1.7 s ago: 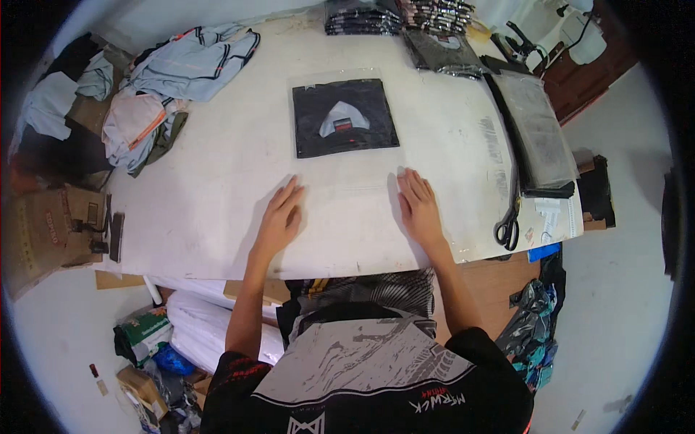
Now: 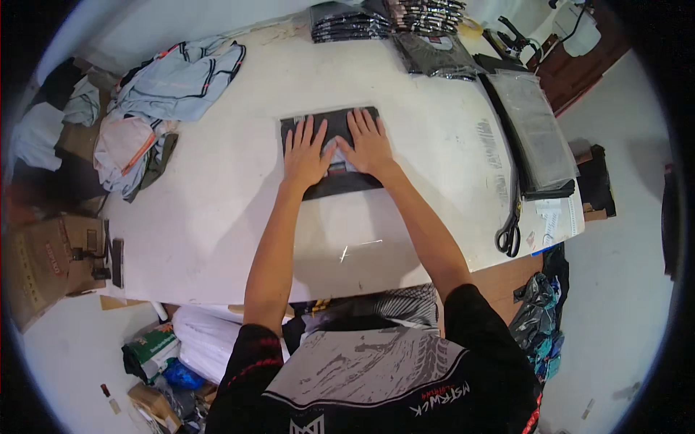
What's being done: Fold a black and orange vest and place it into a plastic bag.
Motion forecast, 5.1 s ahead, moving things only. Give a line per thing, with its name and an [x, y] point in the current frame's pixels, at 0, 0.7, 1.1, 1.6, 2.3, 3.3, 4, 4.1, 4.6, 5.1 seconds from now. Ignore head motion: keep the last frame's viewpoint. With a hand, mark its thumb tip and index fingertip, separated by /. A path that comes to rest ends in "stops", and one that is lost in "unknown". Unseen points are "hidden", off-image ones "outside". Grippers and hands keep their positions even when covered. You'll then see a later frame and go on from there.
folded black and orange vest in clear plastic bag: [333, 152] [339, 154] [337, 151] [338, 151] [350, 200] [353, 239] [356, 240] [358, 238] [356, 246] [356, 248]
left hand: [331, 145]/[325, 122] [269, 188]/[269, 168] [292, 211]/[303, 196] [315, 235]/[306, 192] [244, 131]/[249, 136] [340, 221]/[329, 196] [295, 191]/[295, 193] [297, 189]/[296, 192] [293, 195]/[295, 196] [299, 202]/[298, 205]
right hand: [339, 140]/[349, 113] [413, 164]/[413, 140] [402, 199]/[391, 190] [403, 181]/[397, 174] [445, 89]/[432, 90] [361, 220]/[373, 188] [403, 177]/[400, 177] [406, 176]/[404, 176] [408, 187]/[407, 183] [410, 195]/[408, 194]

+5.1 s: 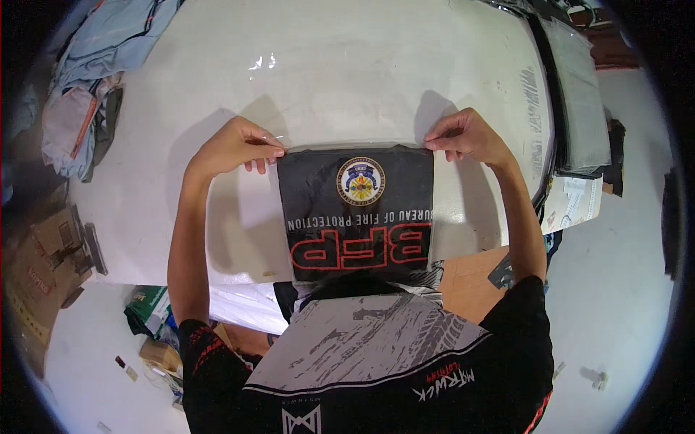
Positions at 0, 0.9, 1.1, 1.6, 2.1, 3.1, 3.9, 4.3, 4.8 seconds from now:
left hand: [280, 155]/[279, 156] [257, 170]/[285, 146] [272, 196]/[291, 175] [279, 209]/[290, 194] [284, 209]/[290, 200] [288, 232]/[281, 221] [283, 241]/[289, 241] [286, 242]/[289, 245] [292, 242]/[284, 246]
right hand: [430, 147]/[428, 143] [443, 167]/[429, 149] [438, 184]/[429, 171] [447, 165]/[423, 180] [433, 188]/[428, 201] [435, 199]/[432, 210] [438, 212]/[436, 225] [437, 213]/[434, 225] [430, 211]/[442, 219]

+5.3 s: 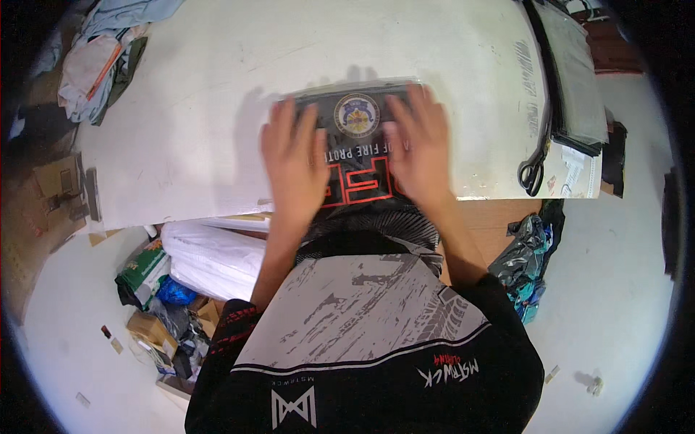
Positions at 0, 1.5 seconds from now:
left hand: [315, 136]/[309, 113] [354, 135]/[342, 102]
right hand: [398, 129]/[403, 104] [363, 132]/[368, 98]

